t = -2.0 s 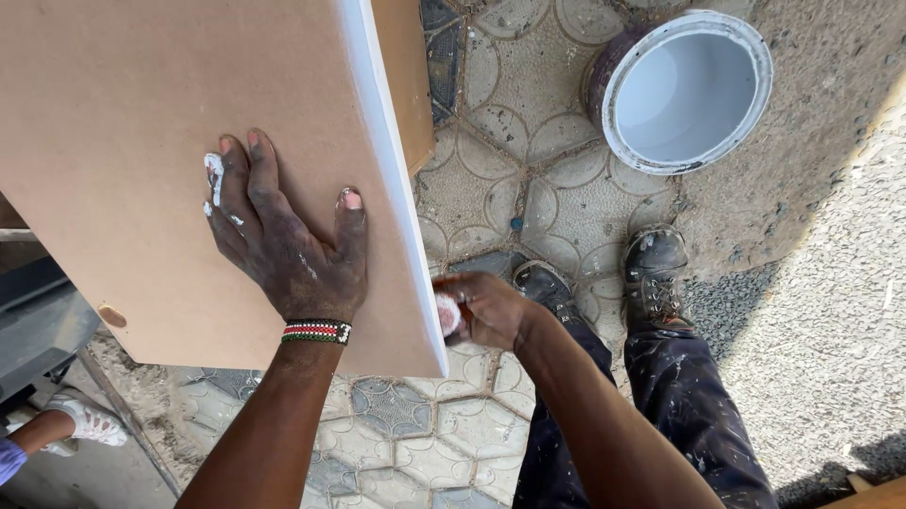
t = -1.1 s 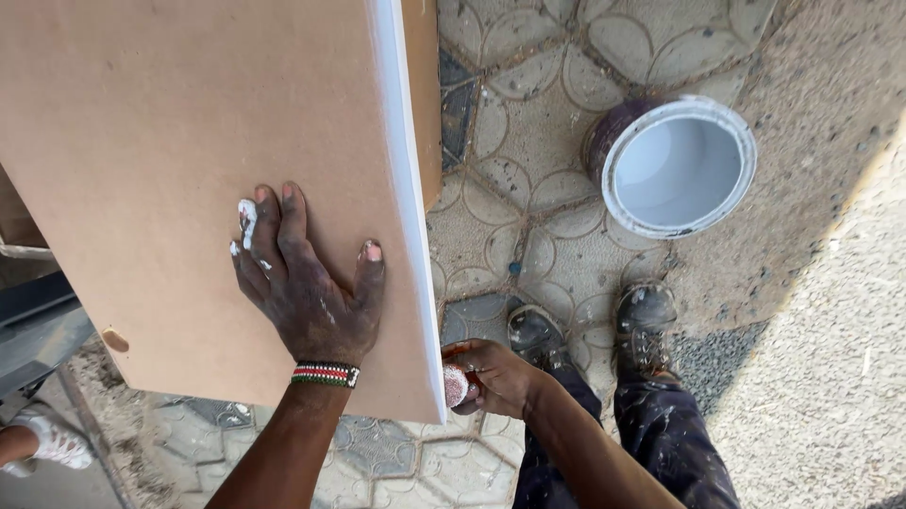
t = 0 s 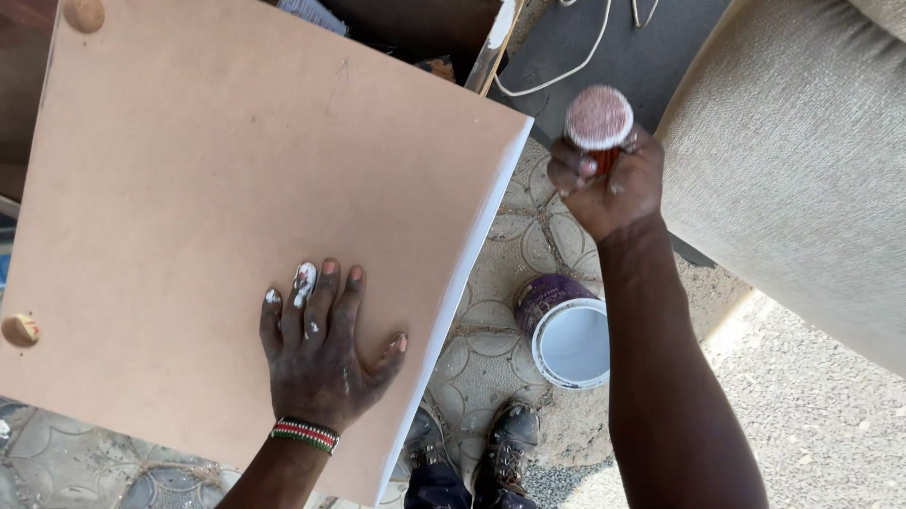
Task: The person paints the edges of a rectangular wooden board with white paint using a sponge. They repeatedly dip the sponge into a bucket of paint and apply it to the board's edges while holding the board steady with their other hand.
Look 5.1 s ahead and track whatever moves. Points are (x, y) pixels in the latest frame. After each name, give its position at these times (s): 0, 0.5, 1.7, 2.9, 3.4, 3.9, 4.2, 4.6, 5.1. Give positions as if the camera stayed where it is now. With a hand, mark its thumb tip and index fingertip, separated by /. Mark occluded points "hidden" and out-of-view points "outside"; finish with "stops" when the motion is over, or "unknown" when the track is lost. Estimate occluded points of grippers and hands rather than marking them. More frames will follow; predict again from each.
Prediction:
rectangular wooden board: (248, 226) (304, 226) (272, 251) (346, 340) (346, 340) (346, 340) (346, 340) (346, 340) (253, 264)
round sponge with orange handle: (600, 124) (477, 497) (488, 395) (565, 344) (561, 318) (558, 337) (562, 340) (552, 326) (532, 276)
left hand: (399, 328)/(356, 271) (399, 320)/(337, 271) (409, 413)/(407, 401) (538, 401)/(528, 393) (519, 382)/(514, 378) (525, 373)/(519, 357) (530, 377)/(525, 356) (496, 338)/(496, 316) (425, 220)/(334, 166)
right hand: (602, 127)/(593, 130) (494, 460)/(472, 467) (497, 387)/(499, 338) (563, 352)/(565, 340) (562, 328)/(569, 318) (573, 342)/(573, 337) (569, 341)/(565, 335) (570, 335)/(558, 312) (542, 286)/(548, 277)

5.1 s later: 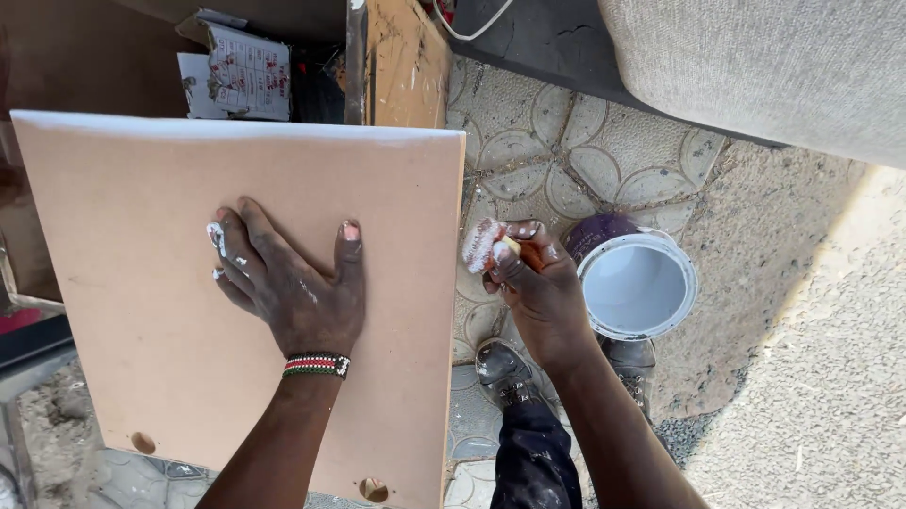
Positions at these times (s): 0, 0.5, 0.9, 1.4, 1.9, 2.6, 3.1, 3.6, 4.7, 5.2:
rectangular wooden board: (262, 304) (253, 306) (255, 309) (254, 300) (245, 301) (245, 297) (242, 299) (244, 297) (251, 288) (256, 289)
round sponge with orange handle: (490, 246) (468, 304) (469, 305) (464, 306) (465, 298) (461, 374) (434, 324) (481, 138) (500, 126) (477, 141)
left hand: (349, 225)/(240, 204) (350, 228)/(241, 202) (367, 237)/(248, 200) (387, 251)/(266, 199) (390, 253)/(267, 200) (393, 255)/(274, 198) (377, 246)/(277, 198) (376, 247)/(278, 201) (381, 245)/(278, 199) (385, 248)/(284, 198)
right hand: (501, 254)/(512, 241) (475, 306)/(480, 297) (470, 306)/(475, 306) (465, 306)/(475, 309) (469, 299)/(476, 300) (464, 377)/(462, 383) (434, 354)/(441, 353) (488, 145)/(500, 148) (496, 130)/(520, 120) (490, 135)/(498, 130)

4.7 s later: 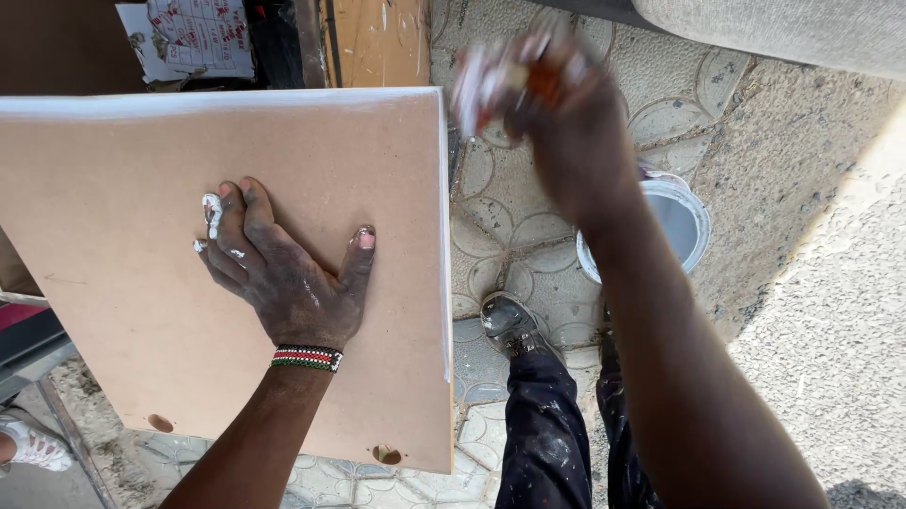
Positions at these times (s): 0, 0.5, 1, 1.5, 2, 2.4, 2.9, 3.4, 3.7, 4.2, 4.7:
rectangular wooden board: (241, 276) (245, 278) (392, 326) (392, 326) (392, 326) (392, 326) (392, 326) (392, 326) (392, 326) (392, 326) (258, 272)
round sponge with orange handle: (488, 85) (462, 103) (611, 277) (619, 208) (616, 240) (610, 255) (615, 246) (620, 212) (620, 229) (609, 252) (500, 242)
left hand: (367, 228)/(247, 187) (372, 232)/(253, 186) (450, 320)/(407, 285) (591, 344)/(581, 324) (589, 341)/(576, 321) (591, 350)/(579, 328) (597, 358)/(587, 339) (591, 354)/(582, 336) (589, 353)/(580, 333) (588, 370)/(581, 343) (305, 251)/(241, 243)
right hand: (483, 91)/(512, 76) (478, 96)/(487, 88) (617, 278)/(609, 287) (623, 219)/(611, 214) (630, 238)/(625, 234) (620, 246)/(621, 252) (621, 249)/(616, 248) (624, 222)/(612, 219) (639, 222)/(637, 226) (614, 244)/(605, 238) (525, 246)/(515, 232)

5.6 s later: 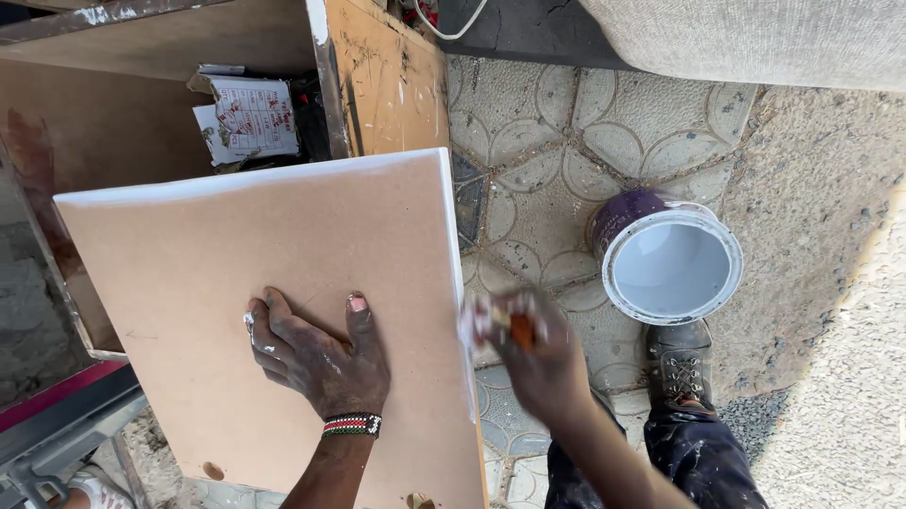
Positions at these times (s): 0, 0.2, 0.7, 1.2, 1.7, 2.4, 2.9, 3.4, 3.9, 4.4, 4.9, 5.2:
rectangular wooden board: (290, 332) (292, 335) (284, 334) (281, 325) (283, 327) (284, 329) (283, 318) (284, 323) (296, 328) (282, 319) (289, 313) (292, 312)
round sponge with orange handle: (486, 322) (461, 82) (472, 163) (494, 378) (464, 199) (500, 335) (494, 410) (499, 437) (454, 60) (518, 430) (488, 397) (482, 396)
left hand: (353, 297)/(271, 293) (351, 297)/(269, 293) (348, 296)/(265, 293) (366, 293)/(270, 287) (351, 297)/(269, 292) (393, 309)/(296, 279) (425, 331)/(333, 279) (424, 333)/(334, 279) (425, 328)/(335, 275) (417, 328)/(332, 278) (407, 322)/(336, 275) (409, 320)/(341, 273)
right hand: (482, 320)/(489, 314) (468, 81)/(474, 72) (480, 137)/(470, 149) (496, 366)/(485, 364) (452, 181)/(451, 204) (495, 342)/(506, 330) (495, 408)/(499, 405) (505, 439)/(505, 446) (457, 59)/(466, 87) (519, 435)/(517, 426) (496, 392)/(485, 378) (465, 380)/(463, 383)

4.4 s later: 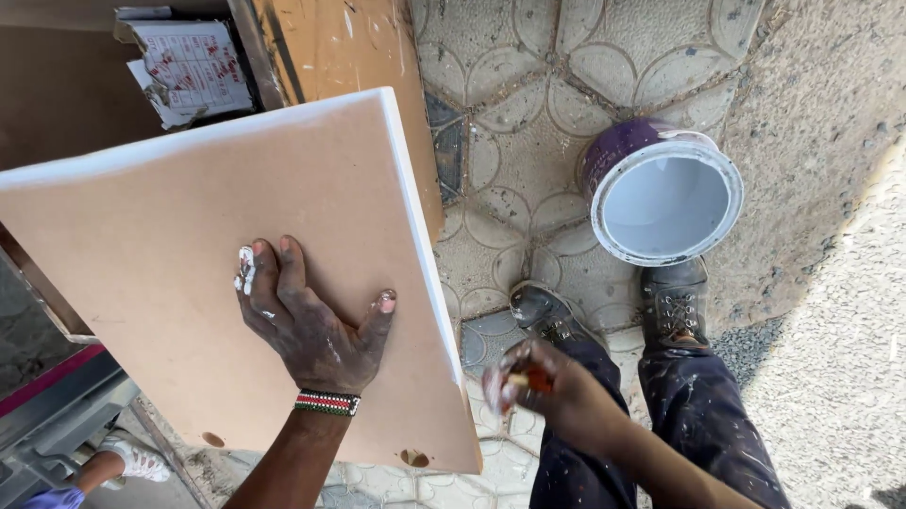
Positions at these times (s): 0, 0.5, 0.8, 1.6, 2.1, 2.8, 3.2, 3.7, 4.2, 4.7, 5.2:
rectangular wooden board: (255, 290) (267, 284) (272, 279) (250, 293) (245, 298) (234, 335) (254, 347) (267, 361) (276, 437) (247, 427) (329, 411)
round sponge with orange handle: (504, 386) (477, 351) (469, 352) (429, 15) (490, 434) (445, 394) (426, 244) (514, 373) (544, 472) (524, 418) (638, 179)
left hand: (387, 294)/(285, 248) (375, 289)/(289, 244) (377, 286)/(293, 242) (375, 286)/(287, 243) (391, 287)/(287, 242) (370, 289)/(285, 252) (372, 283)/(290, 247) (393, 317)/(346, 274) (402, 488)/(386, 461) (389, 459)/(380, 441) (530, 287)/(546, 269)
right hand: (505, 392)/(504, 381) (484, 346)/(473, 332) (450, 337)/(448, 341) (451, 2)/(457, 14) (487, 422)/(499, 425) (461, 422)/(456, 415) (458, 238)/(418, 250) (523, 363)/(522, 366) (527, 486)/(488, 419) (521, 419)/(480, 389) (638, 193)/(636, 163)

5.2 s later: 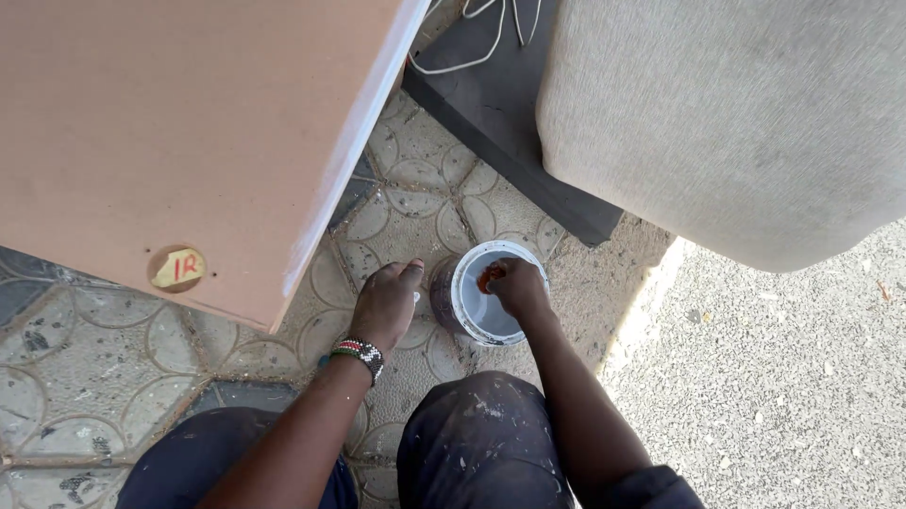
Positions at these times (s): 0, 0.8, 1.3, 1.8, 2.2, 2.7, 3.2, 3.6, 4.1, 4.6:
round sponge with orange handle: (490, 279) (481, 290) (485, 298) (481, 306) (476, 301) (488, 286) (483, 284) (490, 285) (487, 298) (491, 300)
left hand: (417, 260)/(420, 276) (404, 234)/(412, 260) (417, 236)/(421, 261) (414, 231)/(420, 261) (425, 235)/(430, 269) (433, 240)/(434, 274) (447, 252)/(445, 290) (433, 243)/(434, 277) (433, 231)/(434, 262) (425, 223)/(438, 258)
right hand: (488, 287)/(491, 269) (491, 277)/(484, 283) (504, 296)/(499, 295) (490, 294)/(495, 296) (489, 292)/(487, 294) (495, 283)/(490, 281) (487, 288)/(489, 282) (496, 282)/(496, 277) (493, 297)/(491, 296) (496, 283)/(495, 291)

